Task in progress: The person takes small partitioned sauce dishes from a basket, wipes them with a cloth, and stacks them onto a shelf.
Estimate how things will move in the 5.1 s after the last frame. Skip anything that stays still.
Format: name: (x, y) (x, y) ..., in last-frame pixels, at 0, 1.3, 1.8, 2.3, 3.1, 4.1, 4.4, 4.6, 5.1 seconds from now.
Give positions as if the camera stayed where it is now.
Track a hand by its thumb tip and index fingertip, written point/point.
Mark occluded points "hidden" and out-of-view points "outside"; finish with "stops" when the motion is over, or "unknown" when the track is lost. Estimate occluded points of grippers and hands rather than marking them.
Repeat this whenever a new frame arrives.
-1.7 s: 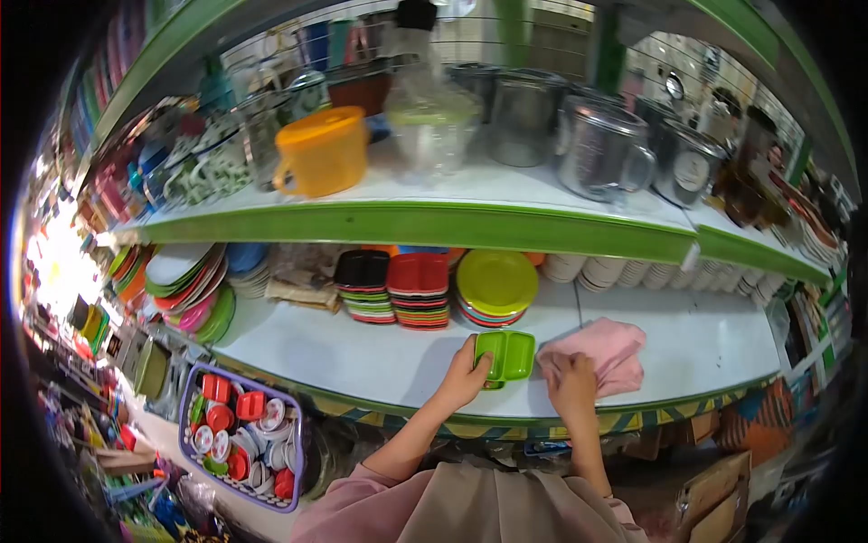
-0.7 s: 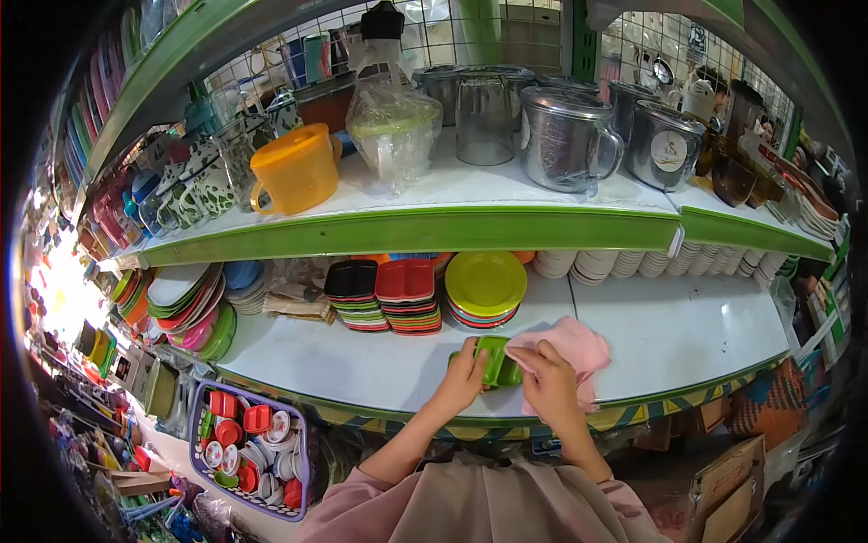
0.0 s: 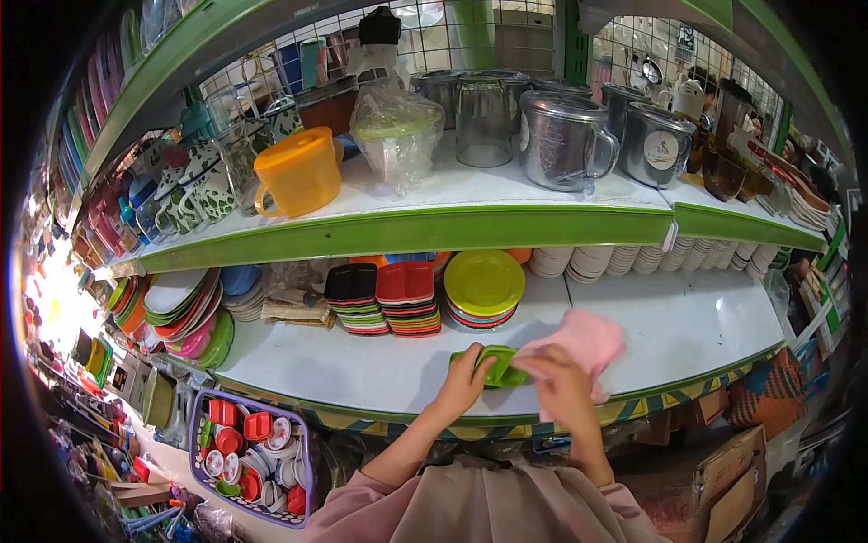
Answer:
green two-compartment sauce dish: (500, 367) (506, 393) (475, 362) (476, 366) stops
red two-compartment sauce dish: (256, 426) (256, 426) (256, 426) (256, 426) (256, 426) (261, 425) (259, 425) (247, 422) (288, 376)
left hand: (491, 363)/(489, 353) (490, 389)/(492, 391) (452, 350)/(447, 358) (453, 360)/(446, 355) (369, 362)/(369, 363) (247, 431)/(244, 432) (243, 433)/(238, 432) (232, 429)/(226, 428) (263, 377)/(261, 374)
right hand: (537, 380)/(518, 364) (562, 394)/(535, 384) (509, 359)/(509, 341) (499, 363)/(498, 343) (408, 346)/(407, 341) (265, 427)/(276, 424) (267, 428)/(277, 427) (256, 425)/(266, 426) (304, 384)/(316, 389)

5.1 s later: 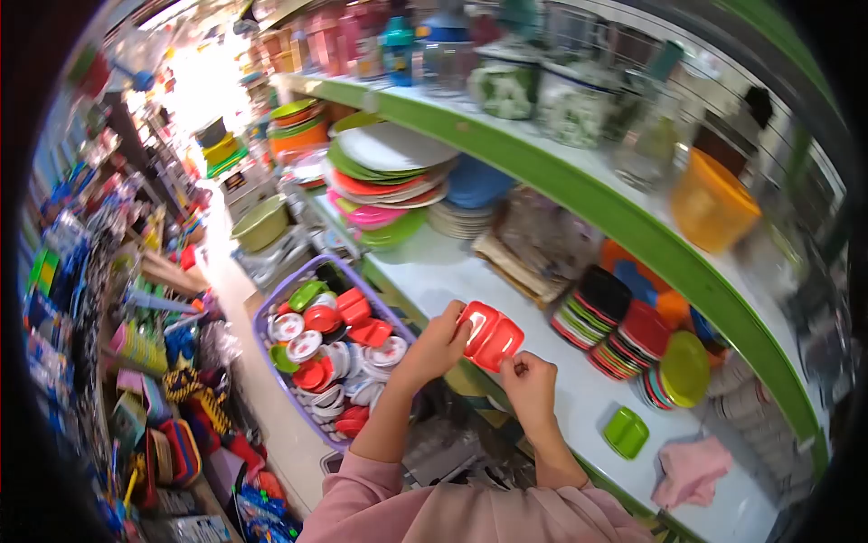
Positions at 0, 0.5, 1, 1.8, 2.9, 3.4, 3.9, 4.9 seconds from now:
pink cloth: (692, 471) (692, 471) (693, 476) (682, 459) (687, 466) (680, 456) (679, 447) (694, 453)
red two-compartment sauce dish: (488, 335) (642, 427) (648, 426) (650, 426) (650, 444) (646, 455) (638, 487) (643, 428)
left hand: (470, 323)/(466, 317) (641, 420)/(635, 415) (645, 420)/(643, 412) (648, 421)/(648, 411) (648, 437)/(657, 430) (643, 460)/(650, 470) (642, 486)/(651, 490) (641, 410)/(635, 409)
right hand: (506, 358)/(510, 368) (654, 447)/(651, 458) (672, 468)/(678, 454) (661, 451)/(661, 434) (684, 473)/(688, 452) (670, 482)/(667, 465) (664, 482)/(660, 470) (668, 445)/(675, 429)

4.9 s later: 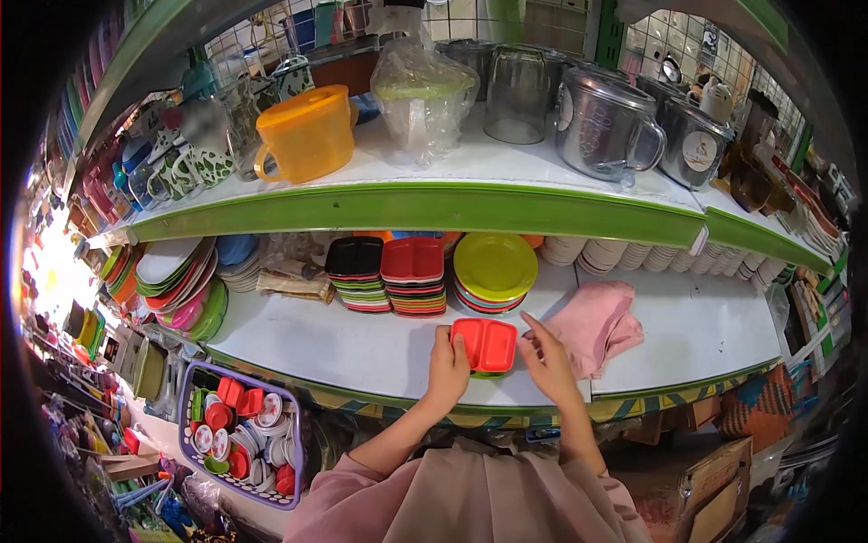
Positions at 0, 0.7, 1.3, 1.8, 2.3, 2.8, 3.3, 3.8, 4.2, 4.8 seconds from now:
pink cloth: (597, 327) (597, 327) (597, 327) (597, 327) (597, 327) (597, 327) (597, 327) (597, 327) (598, 322) (573, 353)
red two-compartment sauce dish: (250, 402) (250, 402) (250, 402) (250, 402) (250, 402) (255, 403) (246, 408) (362, 358) (484, 342) (504, 334)
left hand: (459, 333)/(457, 334) (456, 348)/(451, 334) (433, 338)/(428, 331) (231, 411)/(232, 408) (221, 423)/(223, 424) (241, 413)/(236, 412) (238, 421)/(236, 411) (347, 364)/(349, 360) (465, 341)/(465, 335) (489, 333)/(485, 322)
right hand: (521, 345)/(518, 326) (501, 341)/(497, 330) (494, 326)/(495, 316) (255, 375)/(257, 373) (256, 404)/(260, 398) (263, 403)/(265, 399) (259, 410)/(259, 406) (385, 367)/(382, 359) (549, 349)/(554, 327) (530, 366)/(514, 351)

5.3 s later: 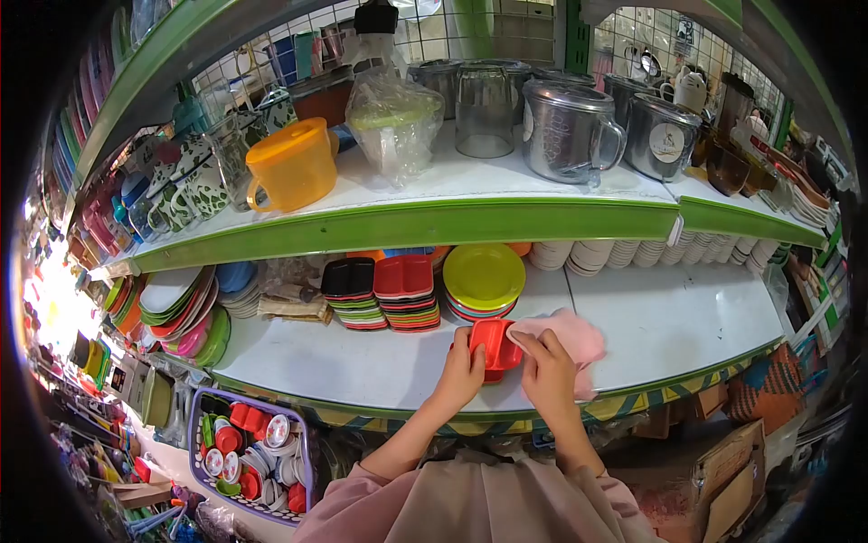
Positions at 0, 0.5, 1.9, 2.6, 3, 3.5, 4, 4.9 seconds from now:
pink cloth: (566, 346) (560, 326) (554, 346) (573, 349) (593, 328) (586, 336) stops
red two-compartment sauce dish: (495, 345) (492, 355) (515, 385) (513, 388) (471, 357) (482, 354) stops
left hand: (483, 347)/(475, 331) (495, 375)/(493, 325) (504, 380)/(506, 387) (496, 389)/(508, 397) (444, 345)/(444, 346) (458, 344)/(453, 343) (454, 345)/(452, 341) (330, 366)/(332, 364)
right hand: (529, 358)/(514, 336) (512, 365)/(496, 348) (541, 384)/(517, 368) (543, 379)/(522, 365) (546, 355)/(538, 339) (506, 346)/(504, 327) (502, 353)/(499, 336) (370, 343)/(365, 334)

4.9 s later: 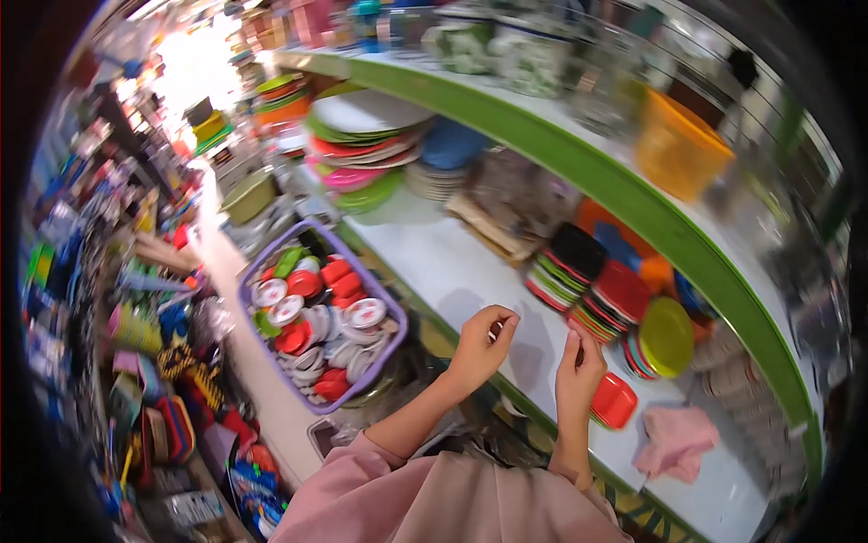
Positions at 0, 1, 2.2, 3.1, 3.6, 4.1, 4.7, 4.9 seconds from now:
red two-compartment sauce dish: (340, 278) (334, 272) (540, 336) (635, 405) (637, 402) (636, 403) (635, 403) (634, 412)
left hand: (515, 321)/(514, 318) (337, 266)/(330, 265) (531, 329)/(532, 323) (632, 398)/(629, 392) (632, 391)/(631, 386) (638, 392)/(634, 387) (642, 400)/(645, 388) (642, 403)/(642, 396)
right hand: (577, 333)/(574, 320) (334, 294)/(347, 275) (566, 345)/(568, 331) (651, 433)/(658, 414) (640, 435)/(641, 415) (642, 438)/(647, 417) (634, 432)/(636, 413) (656, 431)/(663, 409)

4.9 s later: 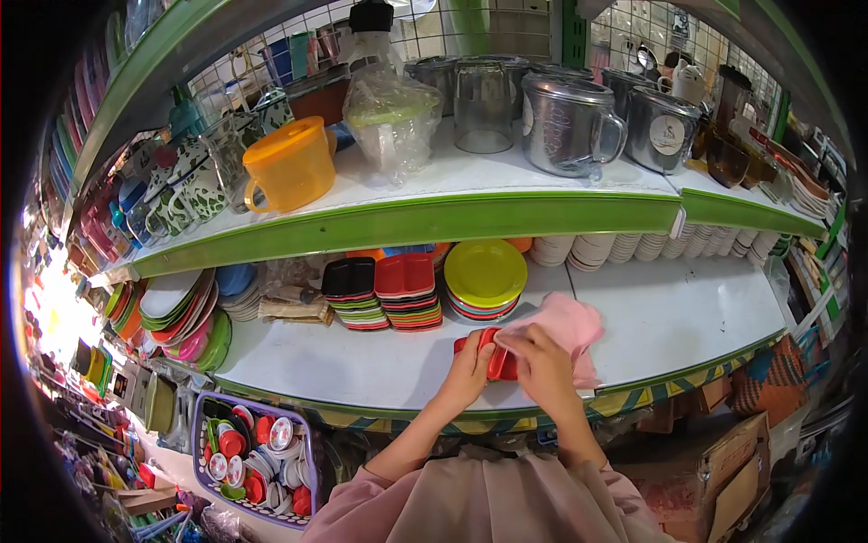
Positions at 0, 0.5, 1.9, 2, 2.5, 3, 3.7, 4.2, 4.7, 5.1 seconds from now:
pink cloth: (563, 333) (567, 350) (591, 328) stops
red two-compartment sauce dish: (495, 354) (508, 378) (489, 347) (491, 346) (481, 354) stops
green two-compartment sauce dish: (212, 434) (212, 434) (212, 434) (212, 434) (212, 434) (212, 434) (212, 434) (212, 436) (208, 432) (233, 412)
left hand: (491, 343)/(494, 336) (507, 377)/(517, 389) (465, 343)/(461, 333) (467, 347)/(462, 333) (458, 353)/(455, 338) (448, 351)/(439, 338) (252, 452)/(252, 447) (216, 454)/(220, 457) (211, 447)/(216, 446) (221, 421)/(221, 416)
right hand: (522, 355)/(504, 336) (535, 372)/(513, 358) (513, 339)/(511, 320) (515, 333)/(513, 315) (506, 346)/(506, 329) (505, 337)/(507, 324) (248, 424)/(246, 422) (210, 422)/(213, 418) (207, 419)/(205, 417) (249, 409)/(242, 400)

